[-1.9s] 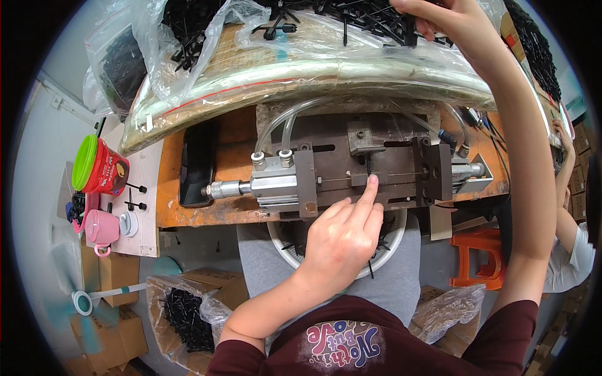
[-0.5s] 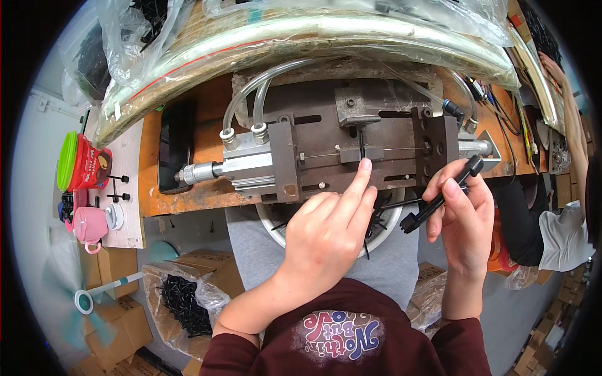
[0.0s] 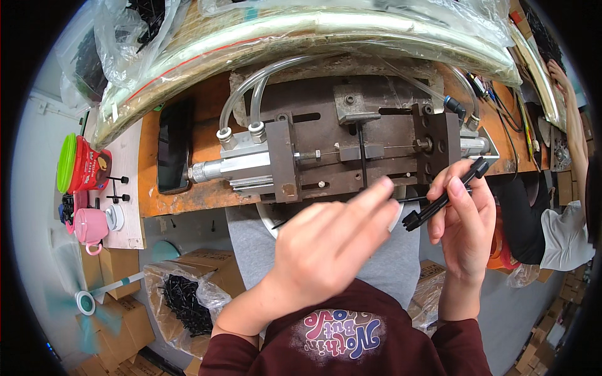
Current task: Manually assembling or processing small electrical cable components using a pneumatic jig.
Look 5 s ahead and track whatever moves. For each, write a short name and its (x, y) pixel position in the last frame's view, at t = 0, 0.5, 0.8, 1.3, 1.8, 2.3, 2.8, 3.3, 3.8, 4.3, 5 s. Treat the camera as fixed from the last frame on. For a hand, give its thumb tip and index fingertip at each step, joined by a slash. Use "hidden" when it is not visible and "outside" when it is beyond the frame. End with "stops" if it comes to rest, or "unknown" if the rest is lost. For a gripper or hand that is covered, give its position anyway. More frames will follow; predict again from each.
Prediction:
bunch of black plastic stems: (444, 196) (467, 183) (461, 187) (426, 214) (465, 190) (453, 194) hidden hidden hidden hidden hidden
black plastic stem with cap: hidden (364, 163) (362, 145) (363, 161) hidden hidden hidden hidden hidden hidden hidden
black plastic stem with cap: hidden hidden hidden hidden hidden hidden (363, 164) (364, 144) hidden hidden hidden
left hand: (379, 232)/(388, 207) (366, 229)/(367, 207) (368, 206)/(367, 186) (395, 269)/(404, 229) (362, 214)/(367, 196) (361, 211)/(362, 190) outside (396, 4)/outside (349, 230)/(358, 195) (360, 219)/(362, 199) (356, 205)/(358, 188)
right hand: (453, 180)/(445, 177) (469, 178)/(463, 161) (455, 194)/(458, 173) (415, 209)/(422, 200) (441, 196)/(462, 161) (428, 206)/(455, 191) (371, 213)/(370, 199) (371, 210)/(371, 192) outside (349, 3)/outside outside

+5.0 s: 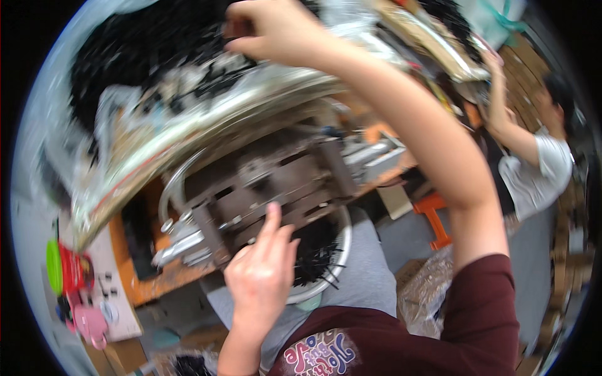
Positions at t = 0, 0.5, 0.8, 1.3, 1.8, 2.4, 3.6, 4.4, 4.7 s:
bunch of black plastic stems: (235, 28) outside (259, 8) (265, 231) (263, 236) (219, 260) (248, 233) (271, 194) (274, 192)
bunch of black plastic stems: hidden hidden hidden hidden hidden hidden hidden (219, 69) (245, 15)
left hand: (290, 247)/(284, 234) (294, 277)/(290, 262) (247, 272)/(234, 236) (272, 261)/(252, 224) (275, 253)/(290, 250) (233, 265)/(243, 237) (260, 279)/(234, 229) (298, 243)/(289, 231) (301, 242)/(292, 232)
right hand: (233, 49)/(230, 35) (247, 15)/(251, 13) (223, 34)/(230, 30) (272, 260)/(265, 213) (314, 272)/(307, 258) (296, 242)/(291, 232) (301, 243)/(294, 232) (235, 77)/(225, 68) (223, 36)/(230, 33)

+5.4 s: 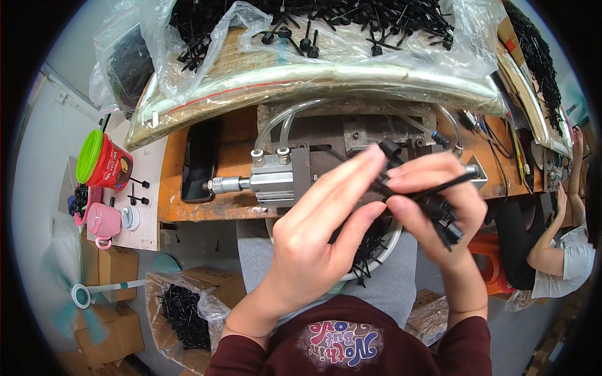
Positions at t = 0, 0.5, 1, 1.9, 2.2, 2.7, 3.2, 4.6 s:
bunch of black plastic stems: (428, 196) (439, 206) (426, 215) (443, 230) (418, 235) (442, 230) (423, 222) (443, 210)
black plastic stem with cap: hidden hidden hidden (363, 173) (364, 185) hidden hidden hidden
black plastic stem with cap: hidden hidden hidden hidden hidden (362, 173) (364, 187) hidden
left hand: (366, 203)/(378, 155) (361, 233)/(370, 211) (359, 225)/(363, 206) (365, 225)/(366, 206) (393, 275)/(396, 242) (365, 226)/(366, 208) (387, 268)/(396, 238) (367, 226)/(365, 208)
right hand: (390, 196)/(395, 177) (420, 204)/(418, 196) (403, 216)/(408, 217) (419, 226)/(428, 211) (402, 245)/(402, 222) (415, 226)/(425, 211) (402, 227)/(404, 228) (437, 207)/(436, 195)

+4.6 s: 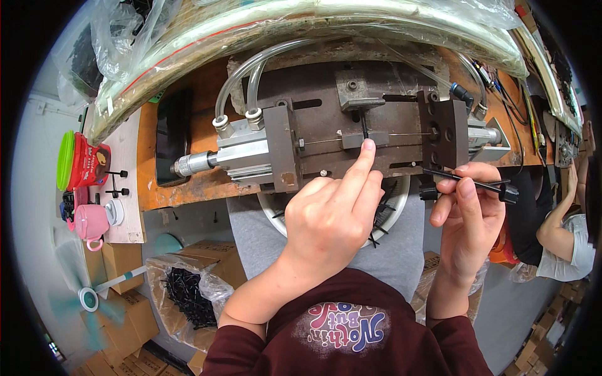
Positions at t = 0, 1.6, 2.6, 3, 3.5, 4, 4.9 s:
bunch of black plastic stems: (468, 185) (425, 187) (367, 146) hidden hidden hidden hidden
left hand: (372, 198)/(369, 178) (372, 215)/(372, 196) outside (313, 362)/outside outside outside (293, 316)/(284, 286)
right hand: (461, 181)/(459, 165) (401, 227)/(420, 200) (369, 206)/(373, 193) (349, 252)/(347, 244) (346, 250)/(347, 240) (338, 199)/(341, 178) outside

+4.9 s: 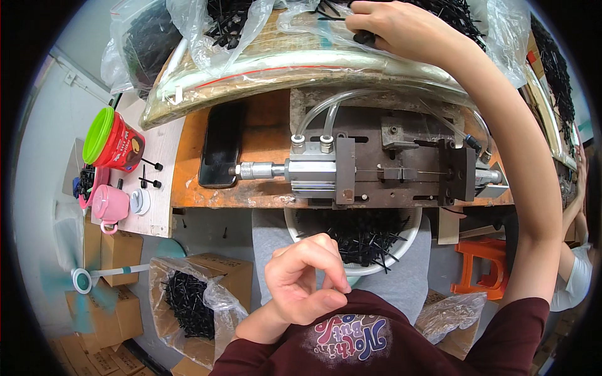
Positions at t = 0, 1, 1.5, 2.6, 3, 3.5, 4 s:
bunch of black plastic stems: (365, 38) (413, 203) (469, 205) (479, 204) (468, 211) (434, 188) (462, 205)
black plastic stem with cap: hidden hidden hidden (405, 187) (399, 169) (401, 194) hidden
black plastic stem with cap: hidden hidden hidden hidden hidden (418, 216) (399, 169)
left hand: (348, 299)/(338, 278) (400, 229)/(403, 198) (396, 221)/(401, 204) (397, 244)/(404, 225) (398, 220)/(399, 205) (411, 259)/(423, 225) (398, 221)/(401, 203)
right hand: (372, 41)/(363, 31) (419, 224)/(414, 204) (456, 212)/(464, 201) (468, 211)/(474, 195) (457, 217)/(465, 203) (435, 210)/(438, 189) (455, 212)/(472, 203)

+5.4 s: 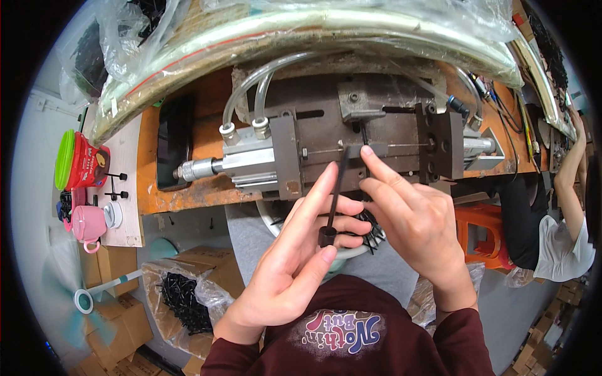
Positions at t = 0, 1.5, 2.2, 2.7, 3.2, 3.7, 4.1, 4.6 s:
bunch of black plastic stems: (335, 199) (366, 138) hidden hidden hidden hidden hidden hidden
bunch of black plastic stems: hidden outside outside (429, 88) (464, 161) (445, 187) (486, 164) (473, 179)
black plastic stem with cap: hidden hidden hidden (418, 183) (365, 145) (369, 159) hidden hidden
black plastic stem with cap: hidden hidden hidden hidden hidden hidden (396, 191) (366, 140)
left hand: (340, 253)/(326, 167) (371, 203)/(370, 187) (380, 181)/(387, 129) (390, 218)/(402, 168) (367, 207)/(370, 188) (389, 249)/(403, 213) (374, 258)/(381, 234) (373, 205)/(371, 186)
right hand: (382, 208)/(375, 188) outside unknown

